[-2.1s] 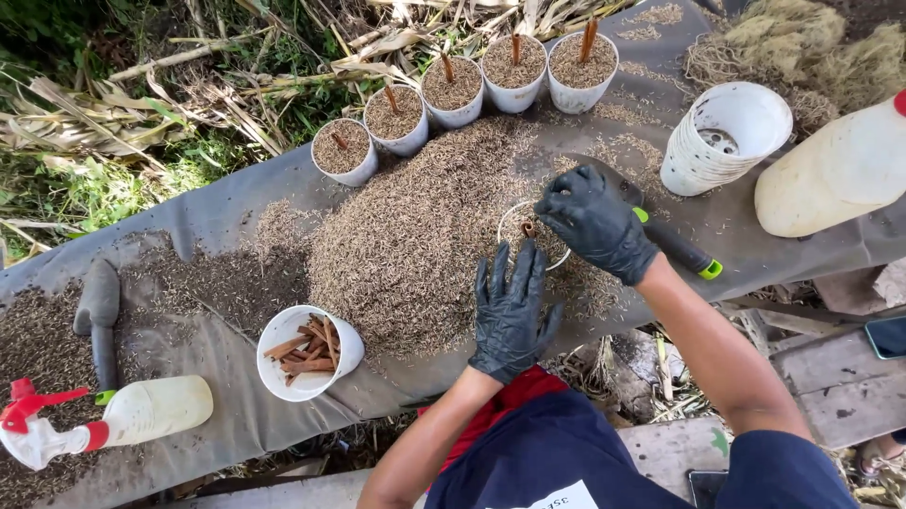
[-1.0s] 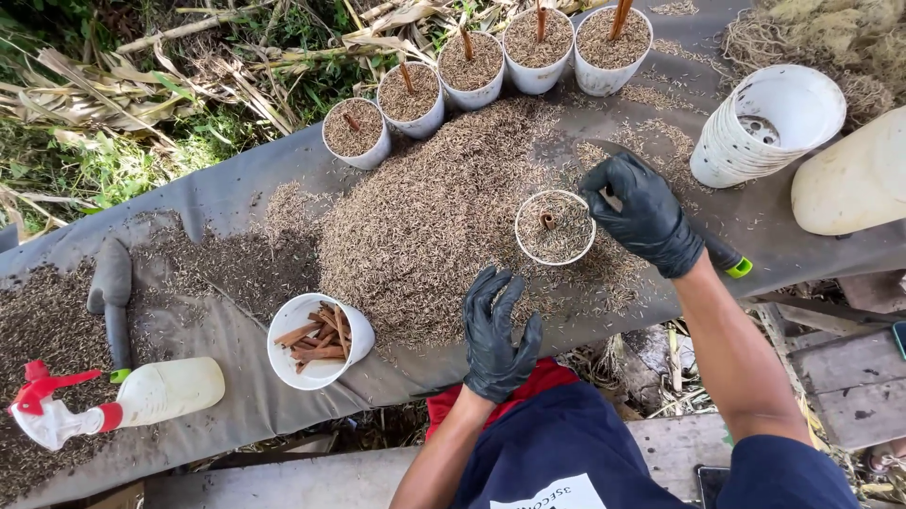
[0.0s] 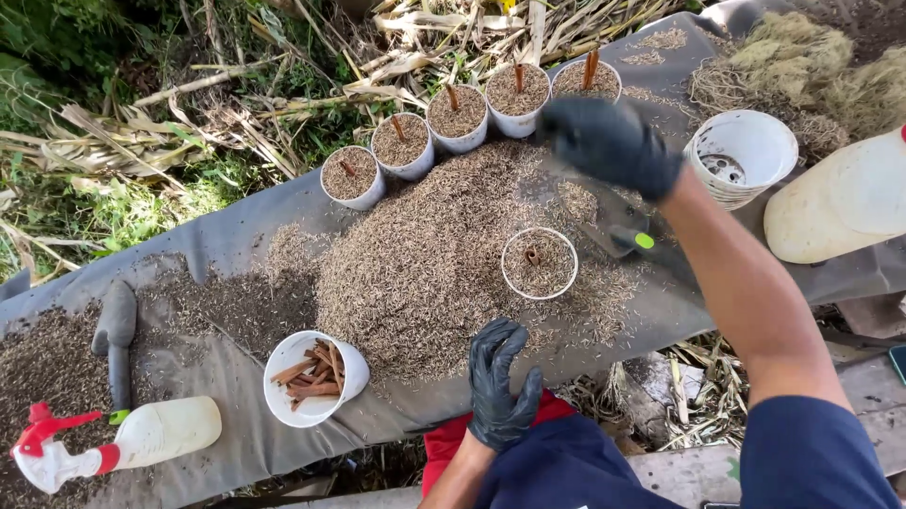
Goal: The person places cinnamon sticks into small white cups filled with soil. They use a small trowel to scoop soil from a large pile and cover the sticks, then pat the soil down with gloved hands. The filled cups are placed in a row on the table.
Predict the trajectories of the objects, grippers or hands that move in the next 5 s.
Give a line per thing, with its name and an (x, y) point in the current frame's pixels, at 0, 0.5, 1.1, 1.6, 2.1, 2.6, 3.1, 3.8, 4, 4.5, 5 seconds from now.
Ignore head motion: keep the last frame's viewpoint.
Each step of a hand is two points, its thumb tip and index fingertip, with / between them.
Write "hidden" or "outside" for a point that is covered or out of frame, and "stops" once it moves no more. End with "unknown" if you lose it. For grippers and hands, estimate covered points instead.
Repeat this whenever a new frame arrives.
left hand: (534, 365)/(522, 333) (549, 325)/(505, 257) (552, 312)/(527, 237) (551, 298)/(522, 235) (556, 311)/(529, 254) (550, 328)/(540, 281) (551, 322)/(527, 250) (548, 310)/(530, 247) (555, 306)/(535, 246) (538, 301)/(534, 249) (554, 315)/(525, 245)
right hand: (545, 129)/(546, 135) (548, 265)/(538, 214) (531, 311)/(531, 240) (531, 314)/(532, 244) (535, 305)/(540, 242) (543, 315)/(538, 284) (526, 307)/(529, 245) (532, 304)/(530, 237) (532, 314)/(538, 246) (527, 319)/(535, 254) (527, 309)/(536, 259)

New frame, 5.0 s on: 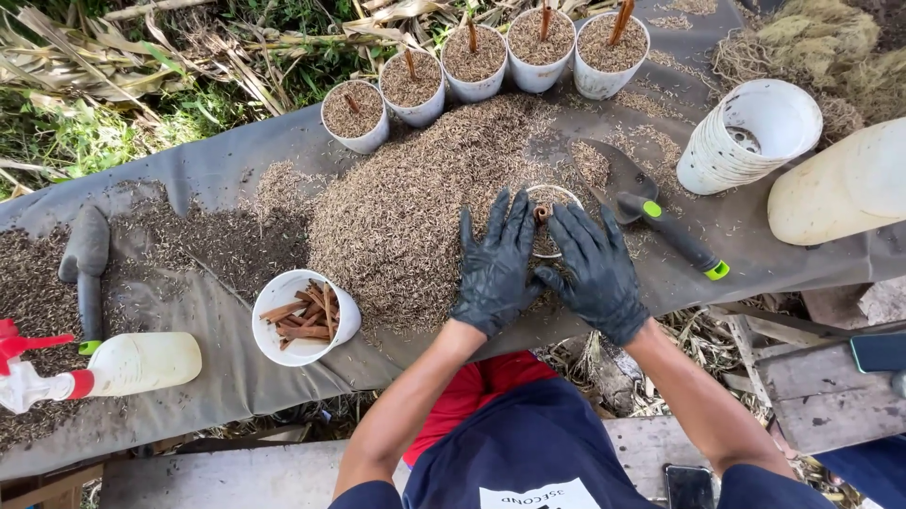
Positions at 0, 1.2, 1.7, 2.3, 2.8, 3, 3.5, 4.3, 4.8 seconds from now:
left hand: (555, 277)/(536, 203) (555, 271)/(533, 197) (554, 278)/(532, 198) (556, 261)/(530, 193) (559, 254)/(539, 186) (558, 254)/(537, 185) (557, 256)/(531, 188) (562, 272)/(539, 213) (548, 268)/(515, 209)
right hand: (532, 267)/(547, 217) (538, 267)/(542, 198) (534, 258)/(538, 200) (564, 259)/(573, 214) (546, 260)/(555, 205) (547, 258)/(554, 206) (546, 261)/(557, 200) (548, 262)/(555, 207) (556, 256)/(578, 198)

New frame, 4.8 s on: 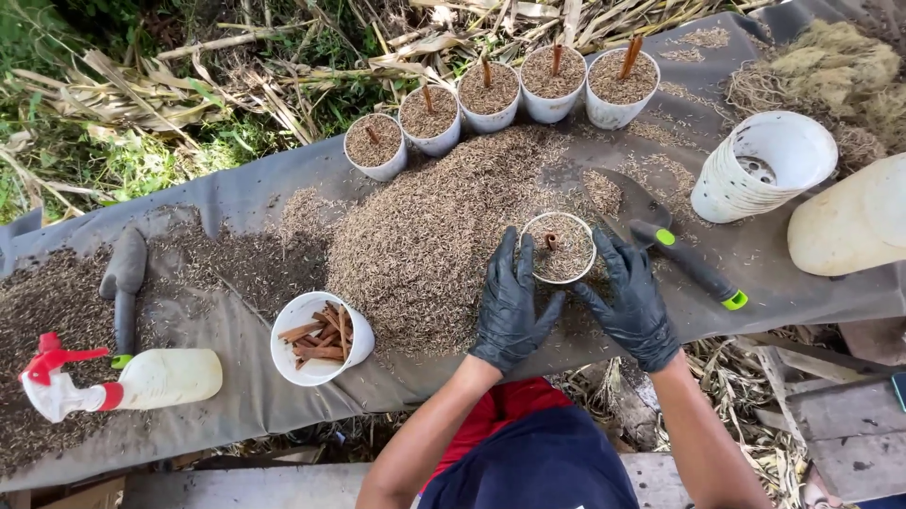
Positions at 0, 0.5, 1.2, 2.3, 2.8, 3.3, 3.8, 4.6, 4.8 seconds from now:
white cup of soil with a cinnamon stick: (556, 247) (568, 235) (569, 225) (595, 45) (597, 40) (597, 52) stops
white cup with drainage holes: (783, 151) (783, 151) (783, 151) (783, 151) (783, 151) (783, 151) (805, 134) (568, 258) (569, 258)
left hand: (560, 293)/(527, 234) (570, 268)/(536, 210) (572, 260)/(529, 200) (589, 74)/(558, 18) (587, 67)/(552, 14) (570, 125)/(526, 67) (575, 322)/(571, 267) (564, 307)/(530, 257) (574, 289)/(526, 238)
right hand: (568, 281)/(590, 224) (578, 268)/(595, 213) (580, 254)/(602, 206) (601, 74)/(635, 32) (610, 75)/(630, 36) (727, 184)/(793, 101) (740, 170)/(837, 78) (653, 270)/(689, 224) (683, 278)/(697, 247)

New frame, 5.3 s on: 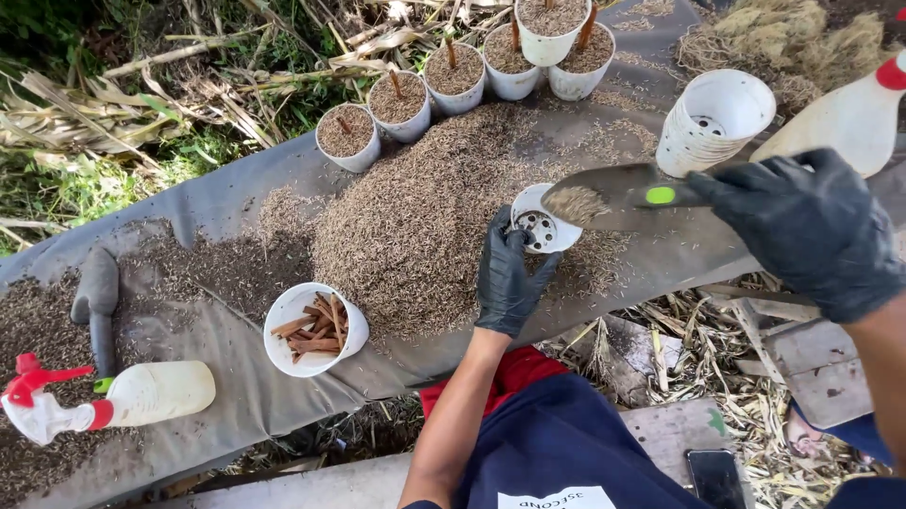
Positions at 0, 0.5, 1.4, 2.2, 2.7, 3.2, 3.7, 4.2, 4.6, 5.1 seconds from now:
white cup with drainage holes: (544, 219) (531, 218) (498, 221) (484, 231) (555, 229) stops
black trowel with green accents: (660, 195) (735, 199) (609, 176) (593, 170) (572, 116) (544, 98) (550, 103) (534, 118) (565, 147) (542, 173)
left hand: (557, 249)/(522, 220) (542, 249)/(511, 232) (520, 254)/(490, 250) (501, 264)/(468, 256) (549, 257)/(521, 214) (506, 141)/(455, 103) (494, 145)/(446, 105) (493, 135)/(452, 115) (501, 149)/(469, 140) (482, 160)/(475, 141)
right hand: (712, 201)/(684, 170) (788, 205)/(784, 171) (613, 201)/(631, 196) (624, 199)/(611, 167) (601, 137)/(579, 104) (535, 100)/(563, 96) (586, 121)/(557, 98) (574, 137)/(545, 117) (601, 164)/(587, 136) (574, 188)/(563, 162)

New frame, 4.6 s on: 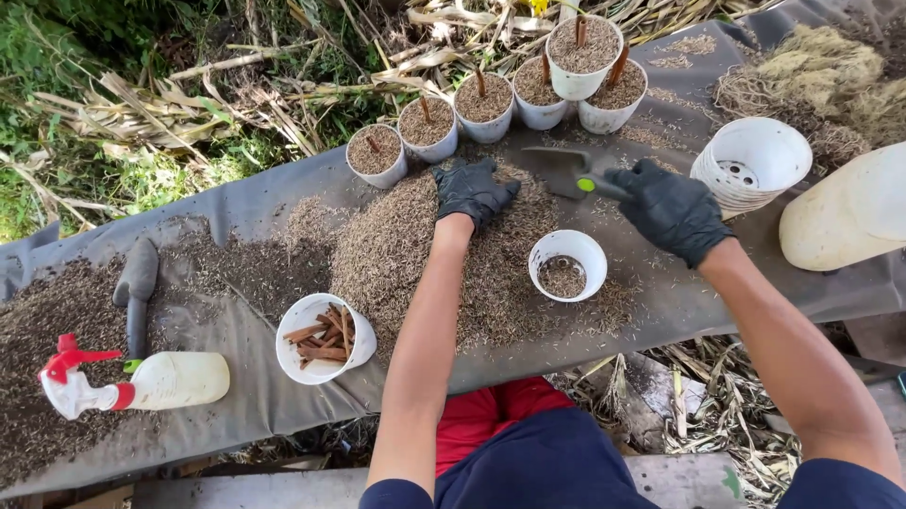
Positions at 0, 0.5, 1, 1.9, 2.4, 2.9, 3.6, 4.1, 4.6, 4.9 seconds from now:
white cup with drainage holes: (568, 266) (568, 266) (568, 266) (560, 244) (575, 247) (592, 233) (570, 291) (560, 299) (560, 299) (565, 292)
black trowel with green accents: (586, 184) (561, 206) (579, 203) (678, 226) (643, 192) (788, 227) (692, 259) (565, 235) (623, 225) (670, 236)
left hand: (522, 180)/(493, 167) (503, 188)/(497, 169) (525, 231)/(501, 196) (590, 274)/(513, 210) (602, 273)/(529, 209) (609, 263)/(553, 195) (587, 326)/(547, 248) (547, 280)/(505, 224) (560, 332)/(515, 247) (577, 331)/(532, 252)
right hand: (621, 204)/(608, 175) (593, 224)/(584, 197) (598, 221)/(597, 207) (720, 247)/(707, 211) (651, 167)/(678, 205) (818, 267)/(853, 250) (711, 284)/(716, 262) (587, 247)/(588, 240) (646, 250)/(644, 224) (706, 256)/(689, 227)

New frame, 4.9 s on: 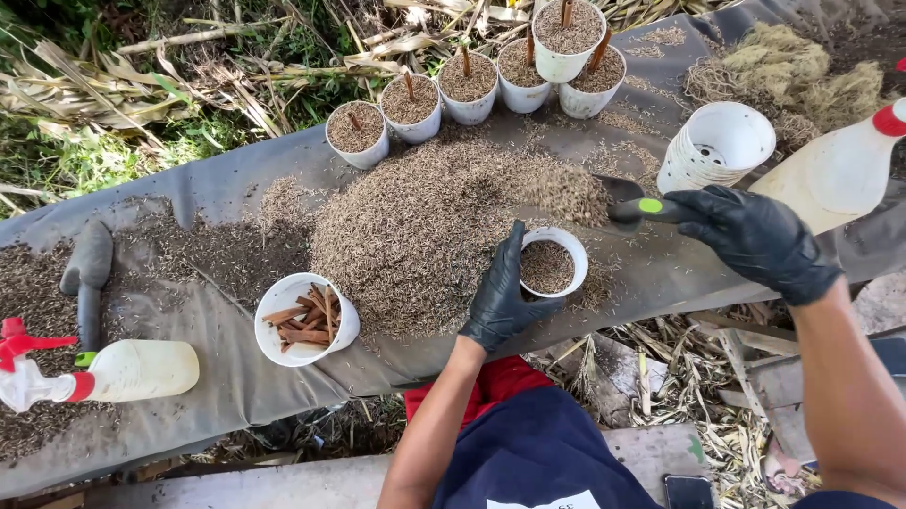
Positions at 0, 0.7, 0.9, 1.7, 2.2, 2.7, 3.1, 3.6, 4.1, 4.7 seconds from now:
white cup with drainage holes: (551, 263) (544, 238) (551, 258) (554, 260) (553, 259) (546, 252) (557, 260) stops
black trowel with green accents: (650, 206) (666, 182) (650, 189) (546, 201) (628, 193) (641, 209) (614, 219) stops
left hand: (563, 300)/(519, 224) (568, 268)/(502, 202) (570, 288)/(509, 217) (550, 232)/(496, 177) (569, 305)/(520, 226) (560, 285)/(512, 216) (570, 302)/(517, 224) (282, 319)/(271, 315) (290, 333)/(289, 325) (262, 324)/(254, 314)
right hand: (683, 225)/(668, 198) (704, 171)/(727, 160) (681, 199)/(678, 168) (569, 213)/(560, 192) (660, 214)/(645, 189) (663, 229)/(660, 202) (629, 241)/(628, 219) (629, 237)/(642, 223) stops

